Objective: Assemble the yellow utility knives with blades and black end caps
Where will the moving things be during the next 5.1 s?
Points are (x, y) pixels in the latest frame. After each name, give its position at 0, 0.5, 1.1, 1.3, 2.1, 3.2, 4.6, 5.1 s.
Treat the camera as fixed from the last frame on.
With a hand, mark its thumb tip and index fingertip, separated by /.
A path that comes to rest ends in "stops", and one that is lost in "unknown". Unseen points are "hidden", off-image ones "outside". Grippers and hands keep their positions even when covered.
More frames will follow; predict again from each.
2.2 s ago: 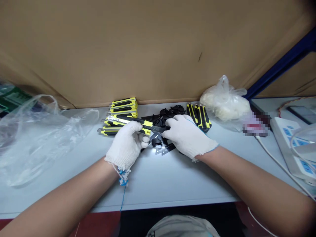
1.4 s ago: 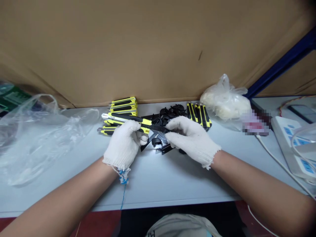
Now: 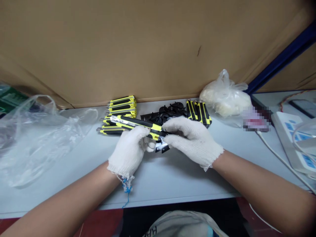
yellow and black utility knife: (137, 125) (141, 130) (144, 132) (144, 132) (126, 122) hidden (132, 126) hidden
black end cap: hidden hidden hidden hidden hidden (171, 129) (165, 127) (165, 127)
right hand: (166, 138)/(161, 133) (162, 140)/(157, 126) (161, 149)/(160, 141) (164, 151)/(162, 142) (184, 115)/(182, 114) (169, 122)/(168, 125) (163, 131)/(166, 137) (164, 130)/(165, 136)

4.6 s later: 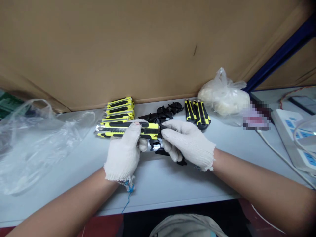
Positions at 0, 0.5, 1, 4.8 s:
yellow and black utility knife: (128, 129) hidden hidden (181, 120)
black end cap: (162, 129) (163, 129) (162, 131) (180, 143)
right hand: (161, 132)/(164, 139) (161, 132)/(163, 138) (158, 134)/(158, 138) (184, 101)/(173, 113)

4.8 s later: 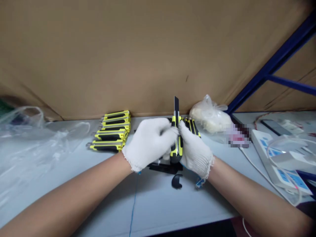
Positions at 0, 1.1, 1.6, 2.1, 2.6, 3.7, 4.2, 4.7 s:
yellow and black utility knife: (176, 137) (177, 143) (174, 139) (165, 127) (169, 132) hidden hidden (183, 113)
dark knife blade: (176, 105) hidden hidden hidden (158, 106) hidden hidden (173, 90)
black end cap: (175, 159) (186, 168) (182, 161) (172, 149) (176, 156) hidden hidden hidden
left hand: (176, 132)/(167, 141) (172, 128)/(179, 126) (171, 125)/(178, 125) (158, 110)/(165, 112) (164, 114)/(171, 118) (205, 157)/(201, 155) (188, 148)/(189, 145) (216, 179)/(230, 182)
right hand: (179, 120)/(169, 130) (178, 149)/(167, 133) (174, 150)/(167, 137) (168, 138)/(167, 145) (170, 140)/(166, 142) unknown

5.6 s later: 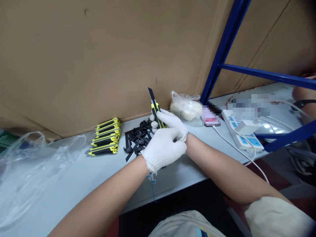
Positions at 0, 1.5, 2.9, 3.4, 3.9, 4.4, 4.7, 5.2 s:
yellow and black utility knife: (158, 116) (153, 145) (146, 140) (147, 141) (145, 136) (143, 139) (138, 132) (143, 133)
dark knife blade: (151, 94) (137, 117) (129, 120) (130, 123) (129, 122) (128, 120) (128, 118) (127, 116)
black end cap: hidden (157, 158) (156, 152) (158, 155) (156, 150) (152, 152) (150, 146) (153, 146)
left hand: (180, 143)/(176, 147) (150, 137)/(157, 135) (139, 131)/(150, 128) (139, 131)/(149, 129) (135, 128)/(145, 126) (133, 127)/(144, 124) (128, 123)/(136, 120) (134, 125)/(136, 118)
right hand: (156, 111)/(156, 112) (142, 128)/(146, 142) (140, 137)/(142, 144) (141, 140)/(146, 147) (141, 135)/(141, 140) (142, 144)/(137, 142) (142, 140)/(136, 129) (142, 137)/(139, 135)

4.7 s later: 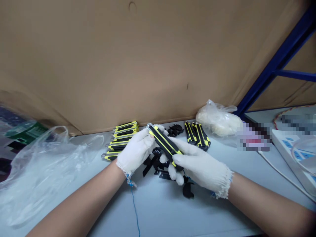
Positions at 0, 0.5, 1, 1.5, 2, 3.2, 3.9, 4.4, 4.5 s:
yellow and black utility knife: (166, 145) (171, 147) (172, 146) (174, 150) (176, 149) (175, 166) (180, 164) (182, 171) (182, 171)
dark knife blade: (154, 126) (153, 124) (155, 124) (155, 125) (155, 123) (152, 133) (158, 121) (165, 129) (165, 131)
black end cap: (181, 169) (184, 168) hidden hidden hidden (189, 187) (191, 186) (193, 196) (193, 196)
left hand: (156, 133)/(163, 129) (161, 136)/(162, 126) (163, 141)/(163, 125) (166, 145)/(165, 127) (167, 147)/(170, 126) (172, 155)/(172, 130) (172, 147)/(178, 139) (182, 154)/(185, 152) (181, 154)/(184, 150)
right hand: (171, 158)/(162, 140) (171, 153)/(166, 149) (170, 151)/(169, 150) (171, 151)/(172, 155) (172, 147)/(176, 153) (169, 161)/(166, 160) (171, 145)/(172, 162) (172, 141)/(170, 162) (170, 144)/(170, 158)

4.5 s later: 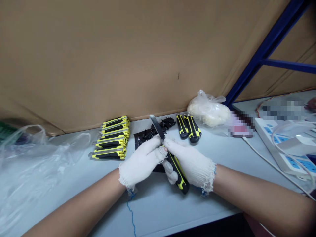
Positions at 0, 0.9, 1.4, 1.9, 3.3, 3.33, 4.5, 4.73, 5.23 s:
yellow and black utility knife: (175, 165) (170, 161) (170, 157) (170, 155) (166, 162) (165, 164) (187, 122) (186, 128) (186, 125)
dark knife blade: (156, 124) (148, 130) (146, 127) (149, 132) hidden hidden hidden hidden hidden
black end cap: (185, 188) (187, 187) (185, 178) (186, 178) (181, 190) (179, 193) (186, 134) hidden hidden
left hand: (173, 148)/(176, 143) (161, 145)/(164, 133) (160, 141)/(160, 129) (161, 144)/(161, 130) (154, 143)/(156, 130) (154, 145)/(157, 132) (182, 111)/(179, 114) (186, 117)/(181, 116) (187, 120)/(181, 115)
right hand: (161, 138)/(163, 153) (161, 151)/(159, 163) (162, 144)/(164, 164) (165, 149)/(162, 164) (167, 171)/(151, 156) (166, 173)/(149, 158) (189, 127)/(196, 122) (189, 139)/(188, 126) (187, 124)/(189, 119)

